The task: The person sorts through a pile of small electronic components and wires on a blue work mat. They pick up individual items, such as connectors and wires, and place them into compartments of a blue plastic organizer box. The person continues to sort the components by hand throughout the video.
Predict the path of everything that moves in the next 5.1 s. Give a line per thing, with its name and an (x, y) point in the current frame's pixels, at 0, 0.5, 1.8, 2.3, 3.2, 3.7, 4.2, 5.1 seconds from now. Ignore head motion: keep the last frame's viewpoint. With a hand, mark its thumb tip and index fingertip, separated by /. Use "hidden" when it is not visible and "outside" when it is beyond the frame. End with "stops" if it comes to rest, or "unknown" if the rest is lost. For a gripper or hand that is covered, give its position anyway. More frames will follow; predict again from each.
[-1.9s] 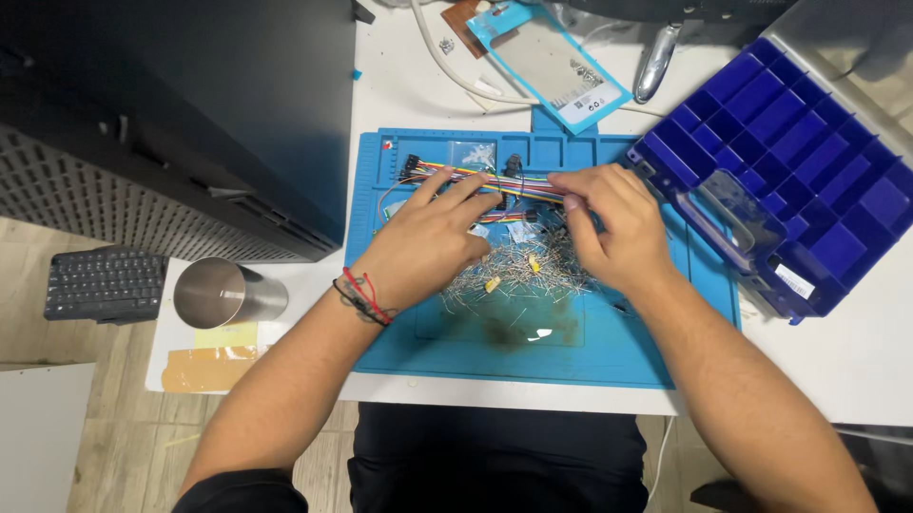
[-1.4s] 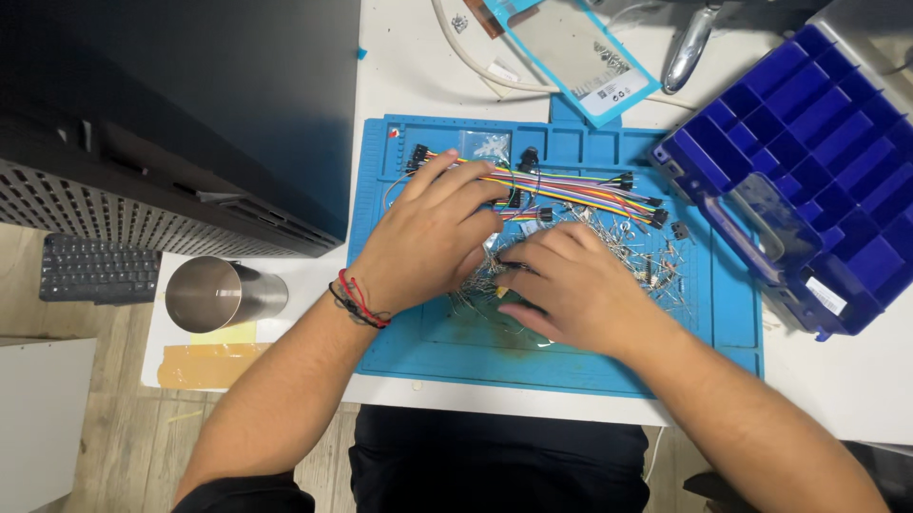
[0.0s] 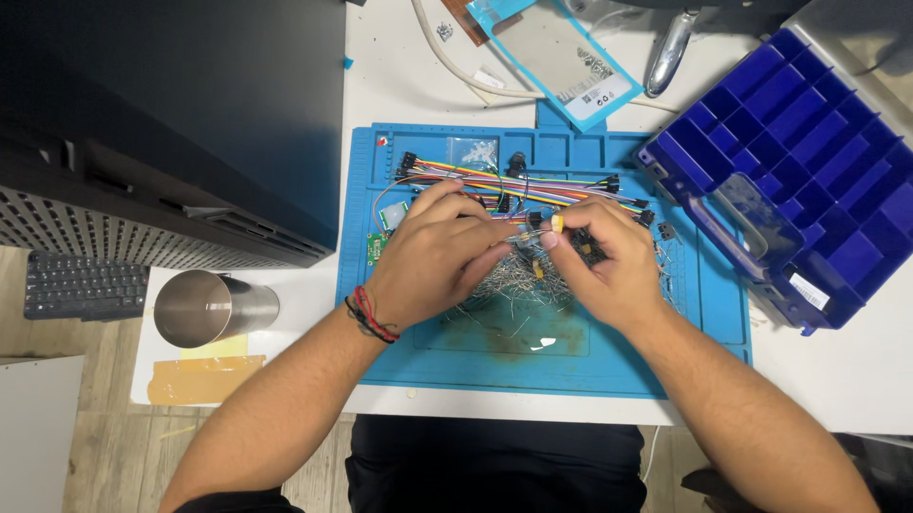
yellow capacitor with wire leads: (556, 222) (561, 229) hidden (556, 238) (521, 186) (502, 211) (513, 230) (528, 227)
yellow capacitor with wire leads: (538, 269) (538, 269) (538, 269) (538, 269) (538, 269) (542, 266) (548, 235) (545, 222)
left hand: (510, 248)/(515, 230) (510, 251)/(518, 225) (507, 243)/(512, 237) (510, 246)/(519, 239) (486, 225)/(495, 208) (485, 230)/(492, 222) (499, 240)/(501, 231) (524, 249)/(534, 232)
right hand: (547, 231)/(551, 234) (546, 233)/(545, 218) (526, 245)/(524, 242) (535, 241)/(537, 239) (563, 266)/(556, 244) (558, 257)/(557, 258) (564, 231)/(554, 227) (536, 254)/(541, 236)

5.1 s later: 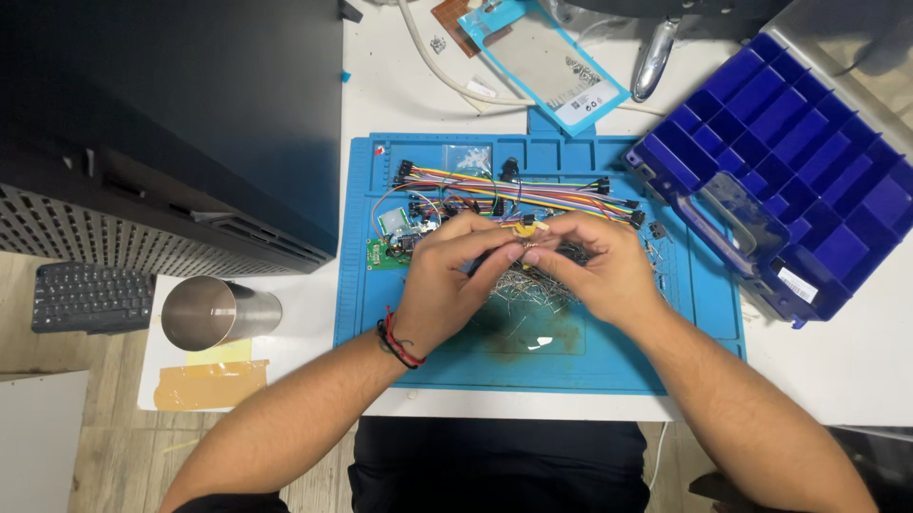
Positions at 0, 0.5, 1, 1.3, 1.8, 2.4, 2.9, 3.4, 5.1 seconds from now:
yellow capacitor with wire leads: (521, 229) (518, 227) (525, 231) (530, 244) (548, 233) (664, 189) (781, 144) hidden (799, 143)
yellow capacitor with wire leads: (536, 225) (529, 227) (538, 230) (540, 248) (555, 239) (672, 191) (789, 143) hidden (809, 127)
left hand: (516, 250)/(526, 234) (515, 247)/(515, 235) (516, 254)/(527, 239) (514, 265)/(528, 247) (515, 268)/(536, 260) (517, 270)/(534, 267) (524, 274)/(527, 242) (525, 283)/(522, 267) (470, 229)/(477, 220)
right hand: (529, 256)/(533, 238) (524, 254)/(523, 231) (530, 251)/(538, 214) (527, 257)/(525, 237) (540, 251)/(533, 219) (547, 259)/(541, 255) (822, 148)/(819, 145) (811, 121)/(842, 128) unknown

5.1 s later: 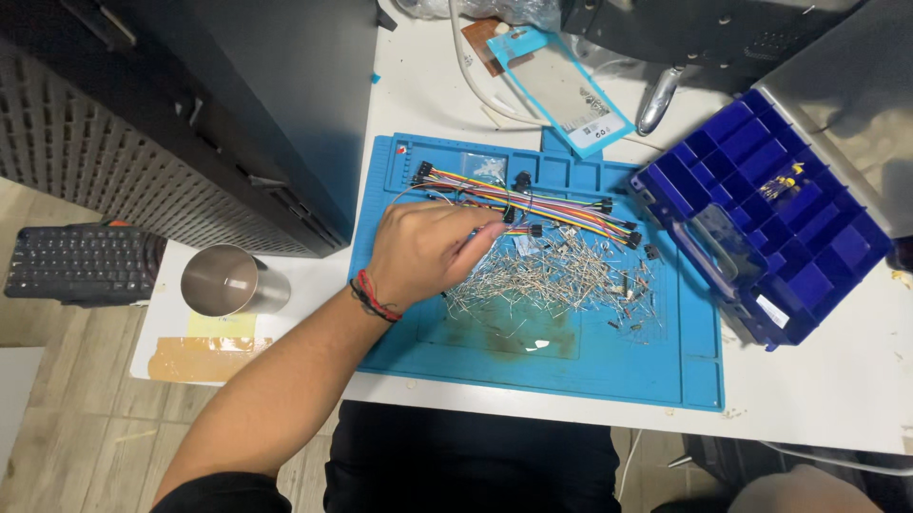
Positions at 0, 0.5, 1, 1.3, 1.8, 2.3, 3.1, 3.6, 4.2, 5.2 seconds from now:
small light blue component: (480, 246) (480, 246) (480, 246) (485, 246) (493, 230) (493, 223) (494, 212) (499, 214) (502, 217) (512, 248)
left hand: (494, 225)/(501, 218) (475, 195)/(478, 171) (478, 196)/(480, 179) (479, 197)/(479, 178) (482, 210)/(494, 192) (494, 212)/(498, 211) (492, 209)/(506, 194) (493, 211)/(506, 195) (496, 217)/(505, 199) (509, 238)/(519, 209)

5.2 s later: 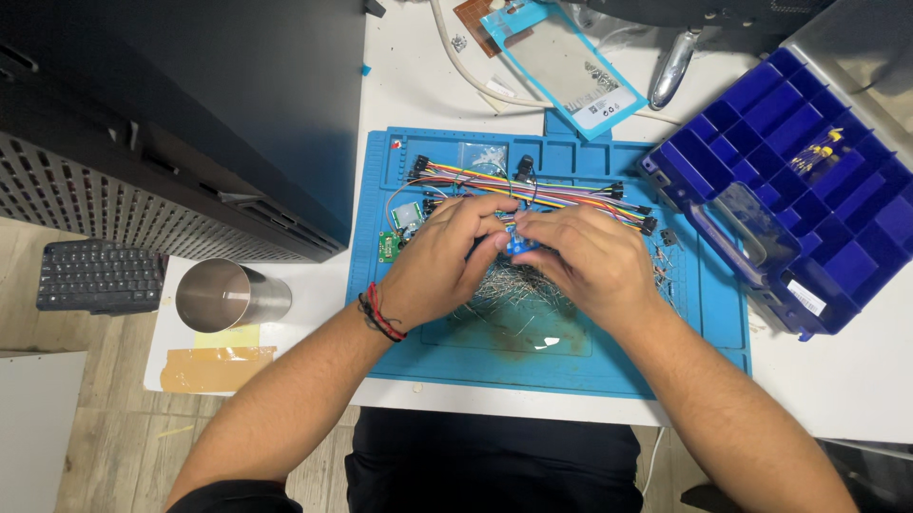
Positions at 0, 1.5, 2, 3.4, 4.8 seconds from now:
small light blue component: (512, 245) hidden (551, 241) hidden (745, 166)
small light blue component: (521, 247) hidden (557, 247) hidden (753, 171)
left hand: (503, 237)/(512, 207) (511, 268)/(504, 216) (513, 279)/(512, 214) (502, 233)/(498, 219) (428, 216)/(463, 192)
right hand: (507, 249)/(511, 232) (515, 262)/(523, 241) (552, 245)/(556, 225) (776, 172)/(772, 135) (683, 206)/(651, 197)

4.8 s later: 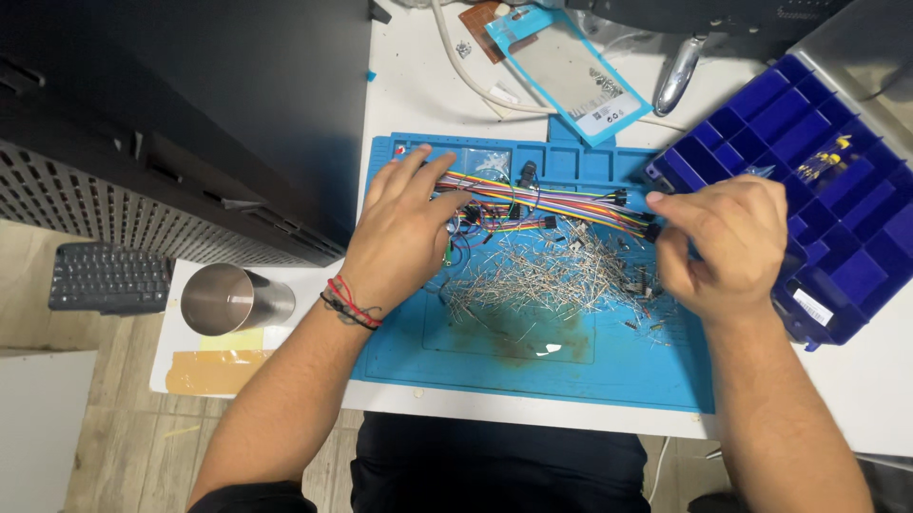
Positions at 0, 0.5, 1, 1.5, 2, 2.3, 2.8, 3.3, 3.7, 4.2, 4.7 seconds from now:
thin white wire: hidden (476, 197) (503, 213) (537, 256) (556, 222) (538, 243) (537, 236) (537, 230) (537, 225) (555, 230) (595, 211)
left hand: (432, 222)/(467, 198) (460, 195)/(468, 188) (480, 221)/(496, 205) (524, 250)/(547, 236) (500, 235)/(510, 223) (512, 250)/(516, 244) (518, 265)/(512, 261) (521, 266)/(515, 260) (508, 243)/(510, 236) (514, 242)/(512, 233) (513, 241)/(518, 236)
right hand: (688, 214)/(654, 205) (663, 216)/(629, 213) (608, 229)/(600, 214) (538, 255)/(536, 251) (604, 211)/(602, 209) (606, 169)/(587, 159) (502, 15)/outside (497, 10)/outside (555, 231)/(548, 215) (602, 225)/(601, 226) (684, 182)/(687, 178)

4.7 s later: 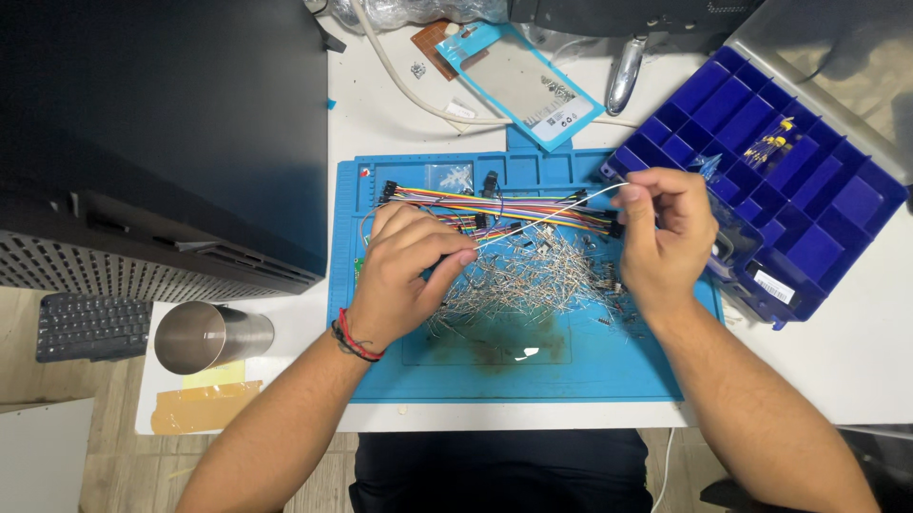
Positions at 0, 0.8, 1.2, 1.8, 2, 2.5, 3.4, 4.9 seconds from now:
thin white wire: (551, 215) (519, 238) (456, 258) (528, 310) (550, 297) (468, 267) (513, 288) (512, 307)
left hand: (472, 252)/(477, 247) (467, 302)/(477, 297) (412, 225)/(413, 202) (492, 289)/(509, 292) (502, 321)/(517, 323) (474, 278)/(483, 269) (501, 299)/(520, 294) (508, 323)/(517, 309)
right hand: (632, 180)/(634, 176) (552, 216)/(557, 214) (496, 308)/(500, 305) (565, 321)/(565, 328) (591, 264)/(597, 269) (496, 284)/(506, 282) (521, 272)/(516, 270) (515, 311)/(518, 305)

